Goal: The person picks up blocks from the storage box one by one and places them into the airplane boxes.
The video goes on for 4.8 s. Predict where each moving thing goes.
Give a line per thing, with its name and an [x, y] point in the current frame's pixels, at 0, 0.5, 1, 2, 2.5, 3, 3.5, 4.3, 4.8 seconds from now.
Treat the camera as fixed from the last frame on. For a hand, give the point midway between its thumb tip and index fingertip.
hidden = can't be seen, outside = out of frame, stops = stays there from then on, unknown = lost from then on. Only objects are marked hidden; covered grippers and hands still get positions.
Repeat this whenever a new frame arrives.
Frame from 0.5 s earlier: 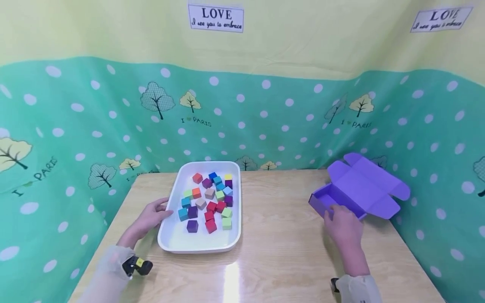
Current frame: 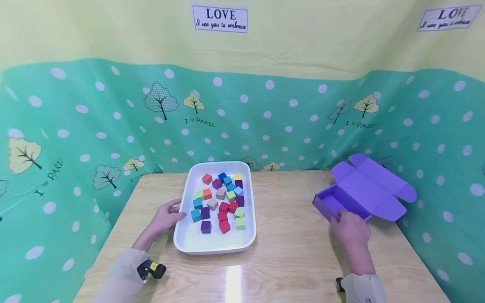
purple cardboard mailer box: [360, 196] [358, 198] [351, 200] [337, 201] [336, 200] [335, 200] [333, 199] [330, 197] [326, 197]
right hand: [335, 219] [329, 218] [320, 219] [305, 222] [305, 222] [304, 222] [302, 221] [300, 219] [295, 221]

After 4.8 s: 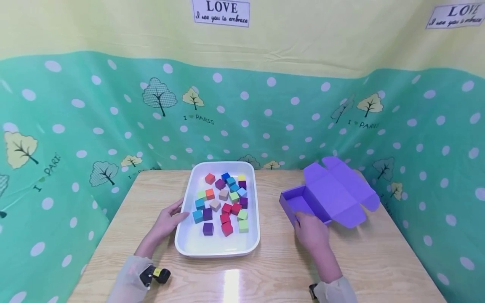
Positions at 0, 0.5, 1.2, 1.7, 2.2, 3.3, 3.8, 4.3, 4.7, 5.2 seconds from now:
purple cardboard mailer box: [326, 198] [316, 198] [309, 198] [306, 195] stops
orange cube: [210, 194] [210, 194] [210, 194] [210, 194] [210, 194] hidden hidden [232, 181] [266, 181] [270, 191]
right hand: [294, 222] [284, 223] [276, 222] [274, 220] [270, 217] [208, 204] [206, 204] [229, 186] [263, 184] [268, 193]

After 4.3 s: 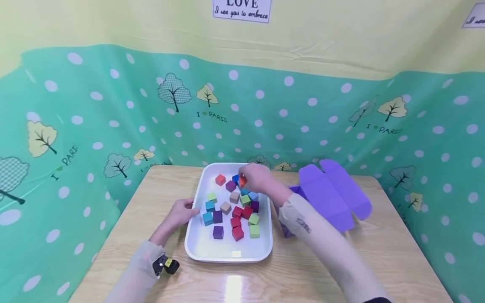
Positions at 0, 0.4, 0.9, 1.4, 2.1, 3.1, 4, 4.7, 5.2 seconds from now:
purple cardboard mailer box: [318, 200] [318, 200] [318, 200] [318, 200] [318, 200] [326, 210] stops
orange cube: [242, 181] [278, 183] [281, 193] [280, 198] [281, 202] [285, 202] stops
red-orange cube: [221, 180] [221, 180] [221, 180] [221, 180] [221, 180] [221, 180] [221, 180] [238, 178] [250, 177]
right hand: [240, 186] [275, 186] [279, 195] [278, 201] [278, 197] [283, 198] [215, 182] [217, 182] [246, 180]

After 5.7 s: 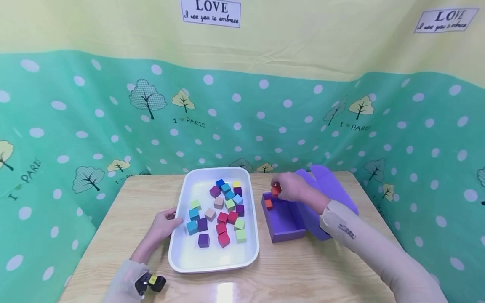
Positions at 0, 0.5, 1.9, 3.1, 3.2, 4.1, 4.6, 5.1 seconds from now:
red-orange cube: [276, 190] [275, 201] stops
teal cube: [225, 188] [225, 188] [225, 188] hidden hidden [224, 180] [256, 184] [276, 191]
right hand: [274, 193] [275, 201] [279, 207] [220, 187] [219, 189] [223, 182] [253, 185] [275, 193]

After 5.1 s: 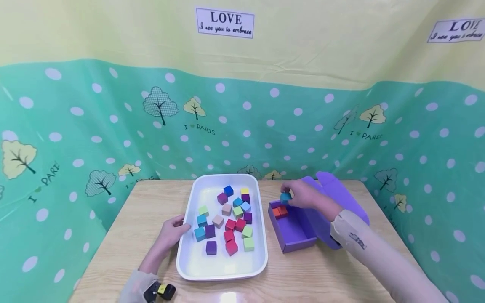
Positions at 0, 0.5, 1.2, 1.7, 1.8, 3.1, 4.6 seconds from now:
teal cube: [285, 198] [289, 204] [289, 208] [289, 210] [289, 209] [291, 208] hidden
right hand: [283, 200] [288, 207] [290, 209] [287, 212] [287, 213] [295, 211] [251, 193]

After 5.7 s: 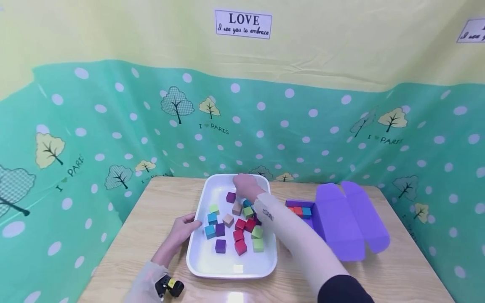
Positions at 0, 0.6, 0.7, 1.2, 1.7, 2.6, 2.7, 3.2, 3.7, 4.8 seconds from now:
dark blue cube: hidden [279, 200] [286, 203] [295, 212] [294, 216] stops
right hand: [235, 192] [277, 202] [284, 205] [294, 215] [294, 218] [294, 219] [294, 220] [286, 220] [296, 225] [226, 198]

